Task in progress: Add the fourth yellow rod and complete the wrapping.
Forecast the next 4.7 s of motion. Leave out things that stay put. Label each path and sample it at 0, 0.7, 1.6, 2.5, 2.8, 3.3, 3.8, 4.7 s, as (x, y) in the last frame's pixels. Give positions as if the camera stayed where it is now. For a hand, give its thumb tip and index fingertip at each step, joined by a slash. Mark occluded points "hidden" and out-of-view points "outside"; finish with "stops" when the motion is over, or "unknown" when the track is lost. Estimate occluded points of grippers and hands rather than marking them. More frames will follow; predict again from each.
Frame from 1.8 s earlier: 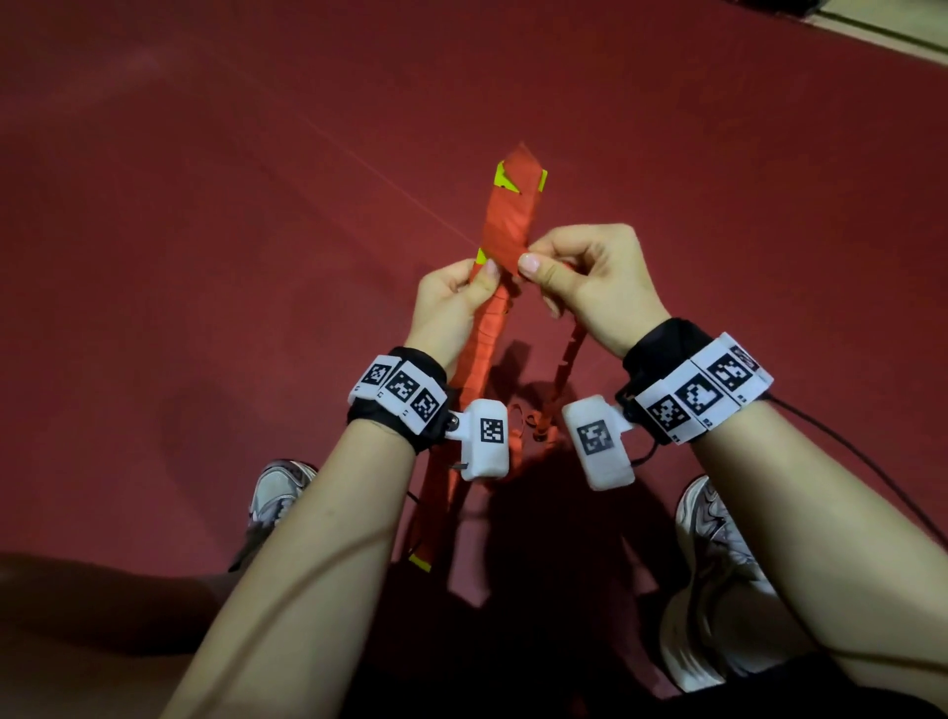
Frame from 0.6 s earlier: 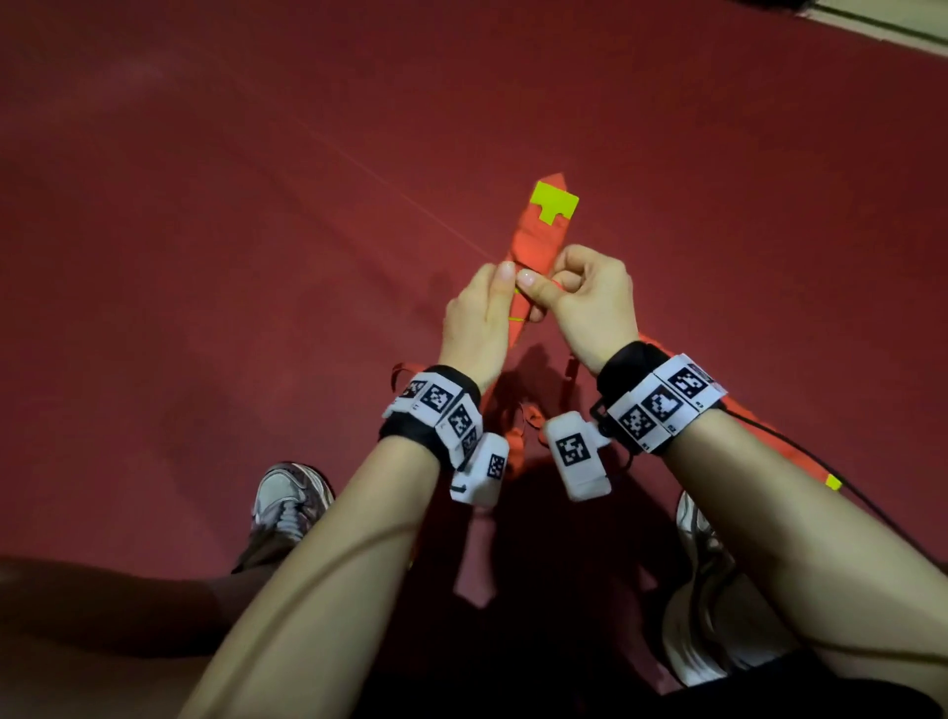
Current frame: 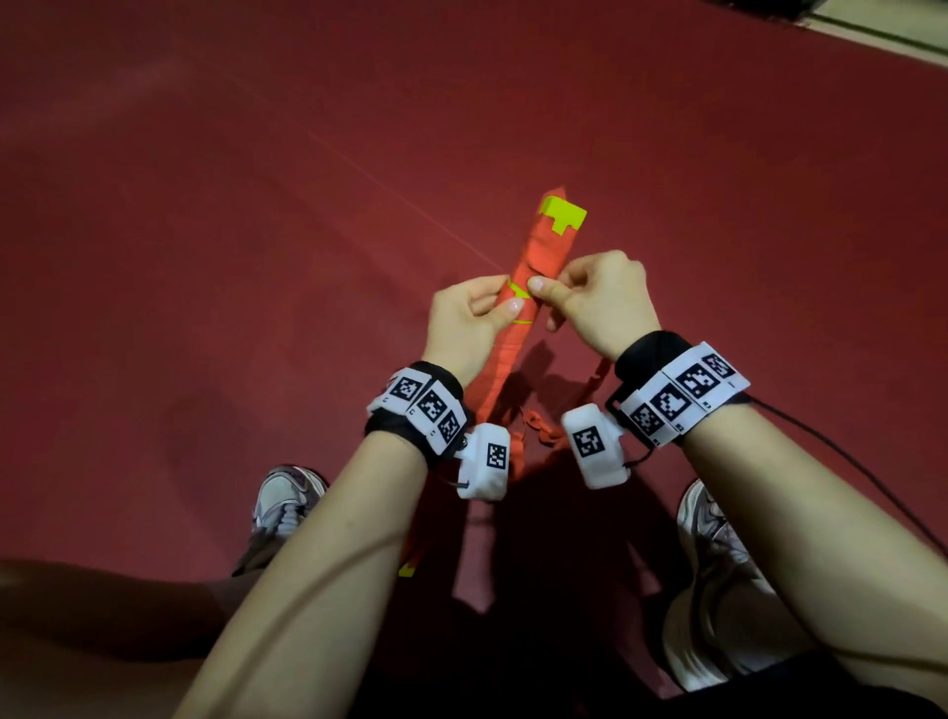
yellow rod bundle wrapped in orange: (508, 338) (509, 328) (489, 307) (480, 320) (490, 330) (498, 321) (497, 305) (474, 303)
orange wrapping ribbon: (542, 427) (545, 398) (553, 390) (543, 416) (548, 402) (546, 403) (565, 397) (554, 408)
left hand: (519, 307)/(518, 285) (523, 287)/(540, 289) (496, 249)/(517, 256) (486, 247)/(512, 262) (495, 242)/(552, 287) (498, 247)/(508, 281) (482, 218)/(530, 258) (488, 223)/(489, 249)
right hand: (530, 277)/(552, 306) (533, 288)/(492, 262) (526, 254)/(523, 262) (494, 282)/(503, 250) (506, 296)/(517, 287) (516, 282)/(536, 287) (520, 258)/(543, 272) (540, 274)/(522, 267)

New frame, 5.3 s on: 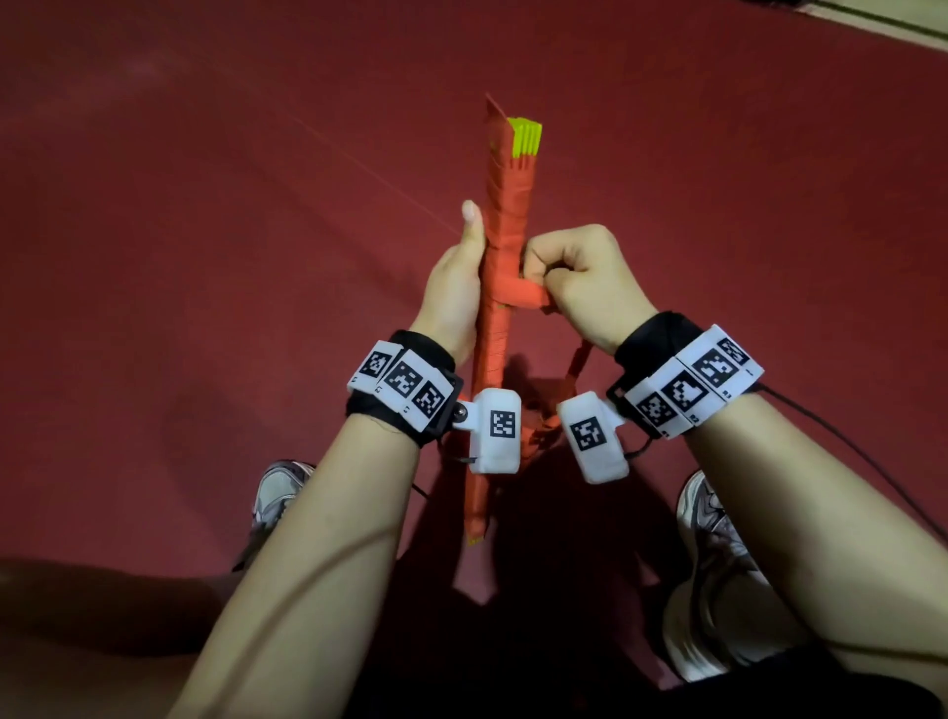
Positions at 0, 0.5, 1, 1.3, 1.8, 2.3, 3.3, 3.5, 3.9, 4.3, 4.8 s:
yellow rod bundle wrapped in orange: (496, 311) (479, 310) (479, 311) (479, 309) (483, 311) (500, 310) (507, 290) (508, 292) (484, 279) (516, 276) (524, 262)
orange wrapping ribbon: (563, 388) (545, 402) (546, 401) (548, 394) (544, 388) (519, 445) (576, 368) (568, 358) (542, 357) (574, 328) (559, 337)
left hand: (468, 205)/(517, 260) (455, 202)/(483, 262) (492, 238)/(503, 264) (477, 224)/(504, 260) (538, 279)/(504, 252) (494, 276)/(513, 252) (552, 316)/(526, 326) (550, 329)/(541, 321) (511, 328)/(516, 304) (527, 349)/(536, 310) (549, 300)/(535, 301)
right hand: (545, 294)/(533, 300) (474, 281)/(520, 301) (516, 280)/(520, 301) (527, 276)/(524, 292) (524, 277)/(531, 276) (508, 281)/(503, 286) (520, 267)/(523, 262) (507, 265)/(525, 282) (506, 260)/(509, 274) (536, 251)/(520, 242) (533, 233)/(550, 250)

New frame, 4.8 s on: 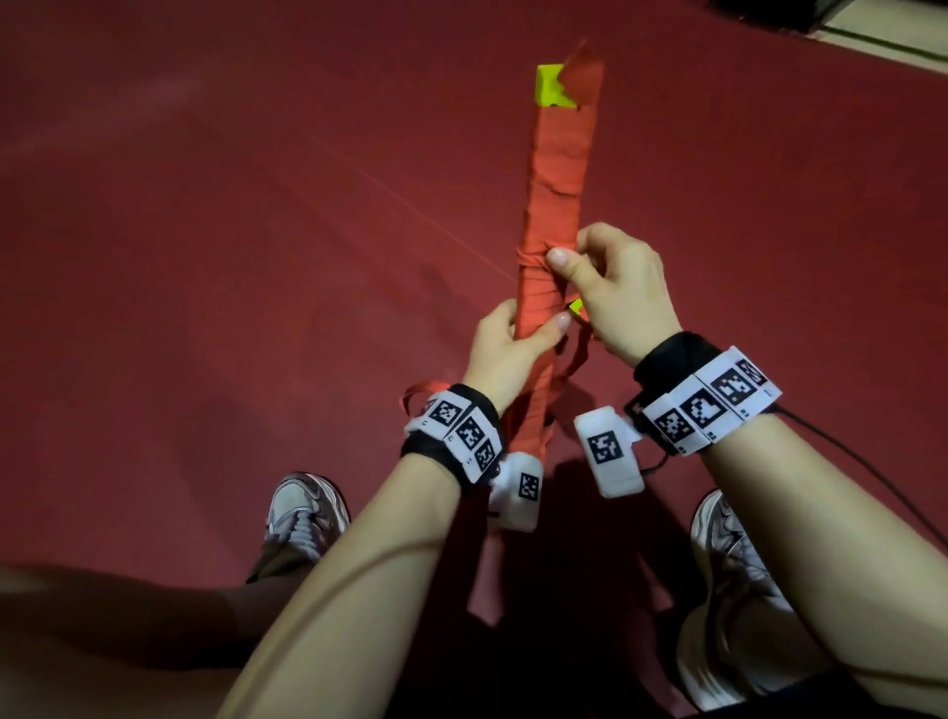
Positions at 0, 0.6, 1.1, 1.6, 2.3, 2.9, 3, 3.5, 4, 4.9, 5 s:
yellow rod bundle wrapped in orange: (541, 282) (551, 281) (531, 266) (554, 255) (557, 259) (554, 243) (546, 241) (563, 231) (556, 228) (551, 228) (560, 229)
orange wrapping ribbon: (575, 356) (579, 362) (580, 368) (594, 368) (598, 375) (593, 347) (581, 366) (595, 361) (578, 376) (587, 373) (591, 371)
left hand: (565, 319)/(550, 320) (560, 358)/(557, 343) (555, 340)/(538, 336) (576, 353)/(571, 338) (534, 340)/(562, 347) (576, 358)/(559, 362) (558, 353)/(549, 357) (578, 351)/(575, 341) (554, 365)/(550, 350) (558, 375)/(555, 354) (564, 374)/(562, 354)
right hand: (550, 254)/(567, 271) (549, 280)/(537, 282) (554, 277)/(546, 262) (559, 261)/(544, 279) (566, 304)/(528, 273) (571, 243)/(587, 245) (573, 253)/(571, 249) (556, 272)/(566, 308) (562, 275)/(548, 263) (553, 289)/(530, 288) (559, 289)/(536, 294)

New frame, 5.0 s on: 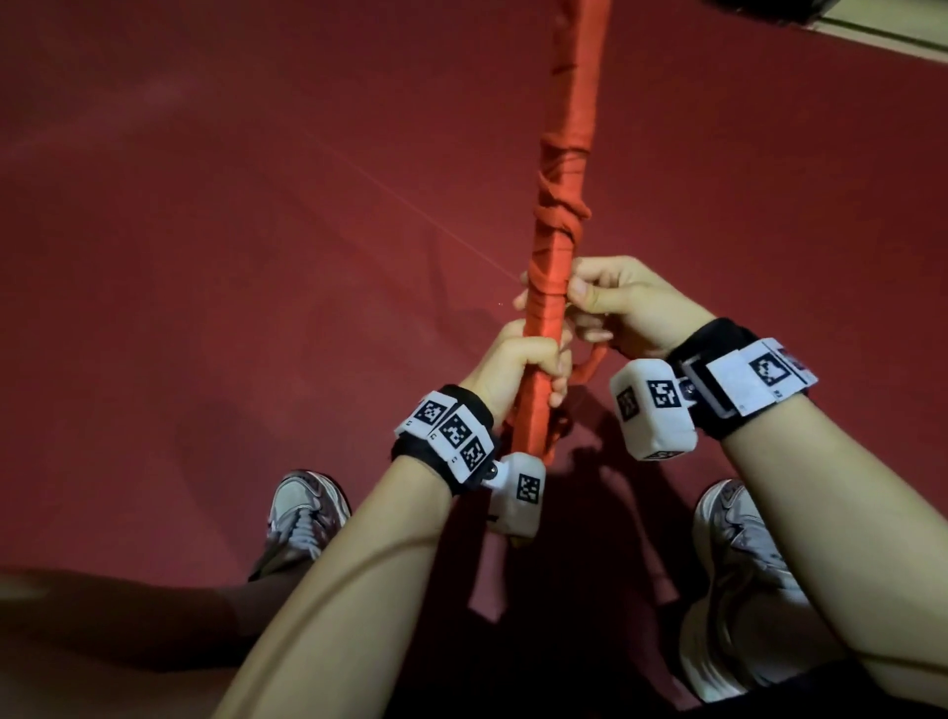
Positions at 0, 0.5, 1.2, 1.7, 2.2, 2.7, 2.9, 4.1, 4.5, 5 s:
yellow rod bundle wrapped in orange: (557, 222) (531, 213) (571, 212) (575, 209) (523, 193) (556, 191) (550, 190) (527, 179) (554, 179) (554, 161)
orange wrapping ribbon: (590, 365) (574, 366) (572, 356) (609, 372) (600, 363) (610, 365) (609, 350) (578, 361) (610, 345) (598, 360)
left hand: (563, 368)/(561, 349) (564, 337)/(555, 339) (575, 346)/(560, 349) (589, 359)/(597, 351) (558, 337)/(551, 337) (575, 372)/(568, 353) (584, 351)/(577, 340) (554, 327)/(548, 324) (572, 341)/(584, 336) (548, 342)/(550, 320)
right hand: (557, 282)/(535, 289) (556, 264)/(560, 265) (552, 278)/(558, 264) (564, 284)/(549, 275) (552, 269)/(542, 251) (565, 296)/(531, 271) (549, 292)/(547, 266) (532, 281)/(541, 272) (539, 297)/(531, 292) (552, 290)/(551, 253)

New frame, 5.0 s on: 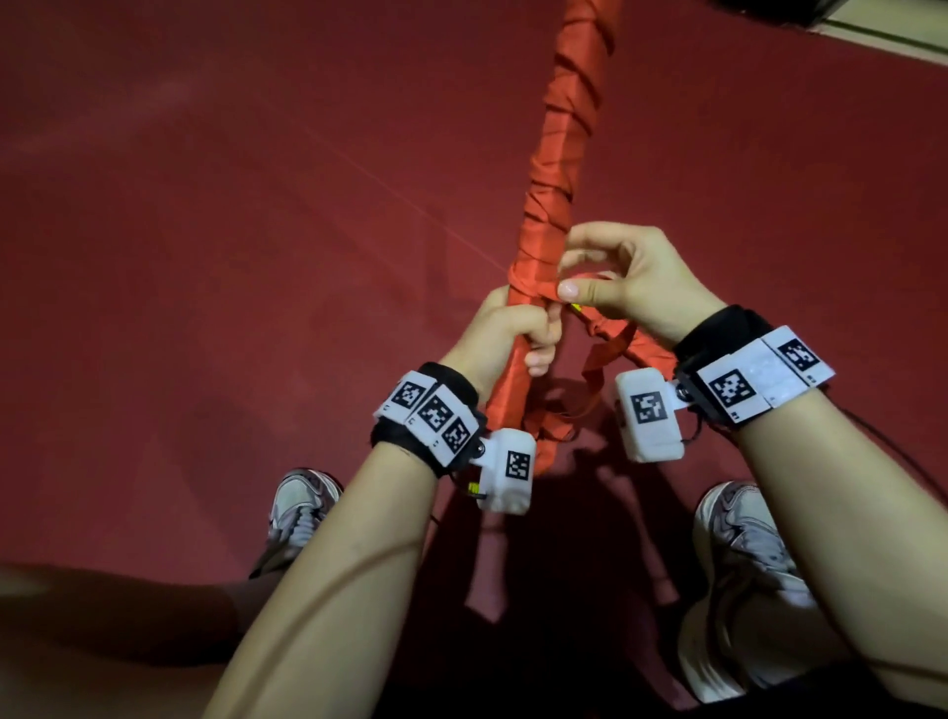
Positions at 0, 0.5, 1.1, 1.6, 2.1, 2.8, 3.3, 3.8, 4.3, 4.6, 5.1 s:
yellow rod bundle wrapped in orange: (557, 163) (572, 161) (581, 162) (531, 154) (573, 156) (583, 155) (564, 152) (556, 155) (560, 157) (560, 155) (570, 159)
orange wrapping ribbon: (598, 360) (584, 363) (591, 376) (576, 336) (606, 347) (600, 348) (590, 348) (590, 355) (618, 368) (601, 386) (601, 361)
left hand: (549, 342)/(552, 321) (561, 327)/(542, 318) (569, 356)/(565, 339) (545, 324)/(546, 320) (569, 308)/(556, 305) (575, 297)/(541, 307) (564, 317)/(556, 300) (541, 322)/(526, 322) (582, 335)/(575, 331) (539, 323)/(524, 321) (575, 353)/(580, 341)
right hand: (554, 290)/(553, 254) (536, 279)/(557, 271) (552, 285)/(550, 289) (562, 261)/(544, 248) (562, 249)/(569, 255) (558, 249)/(592, 239) (536, 283)/(541, 247) (547, 263)/(550, 241) (554, 253)/(565, 261) (536, 262)/(552, 269) (549, 251)/(560, 272)

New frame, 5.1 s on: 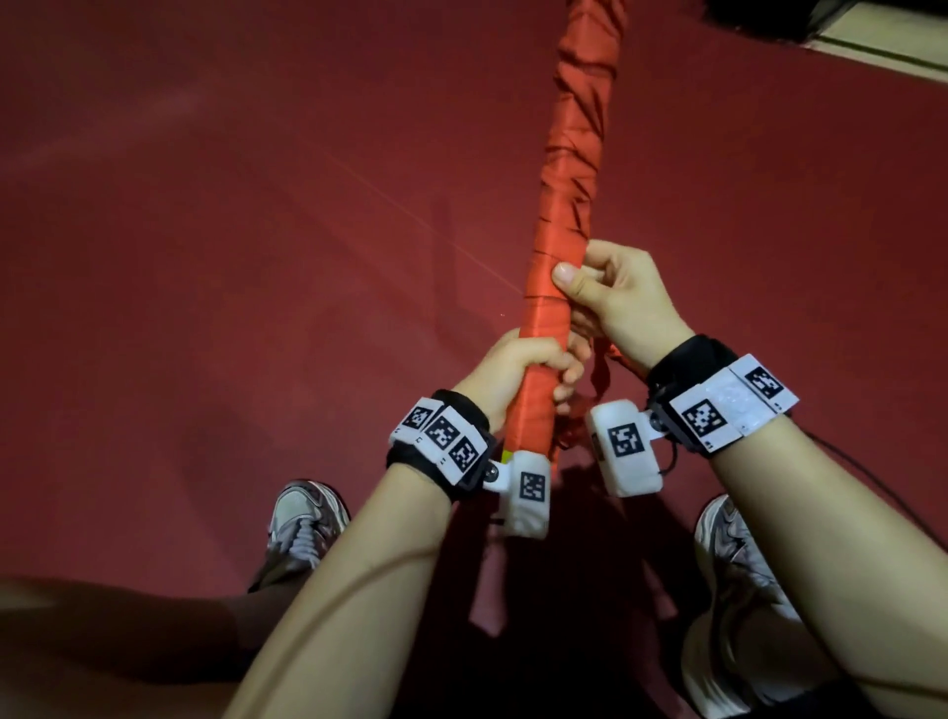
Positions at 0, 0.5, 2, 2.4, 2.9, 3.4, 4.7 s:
yellow rod bundle wrapped in orange: (570, 175) (554, 171) (599, 162) (612, 164) (562, 159) (629, 162) (595, 155)
orange wrapping ribbon: (601, 374) (603, 352) (606, 350) (588, 369) (596, 349) (615, 342) (606, 340)
left hand: (576, 365)/(580, 353) (545, 345)/(535, 336) (562, 315)/(534, 311) (567, 368)/(568, 353) (570, 334)/(559, 305) (602, 337)/(596, 319) (580, 320)/(581, 325)
right hand: (550, 265)/(560, 285) (558, 276)/(554, 249) (582, 242)/(574, 246) (581, 250)/(552, 239) (581, 248)/(560, 251) (602, 236)/(579, 247) (578, 250)/(596, 254)

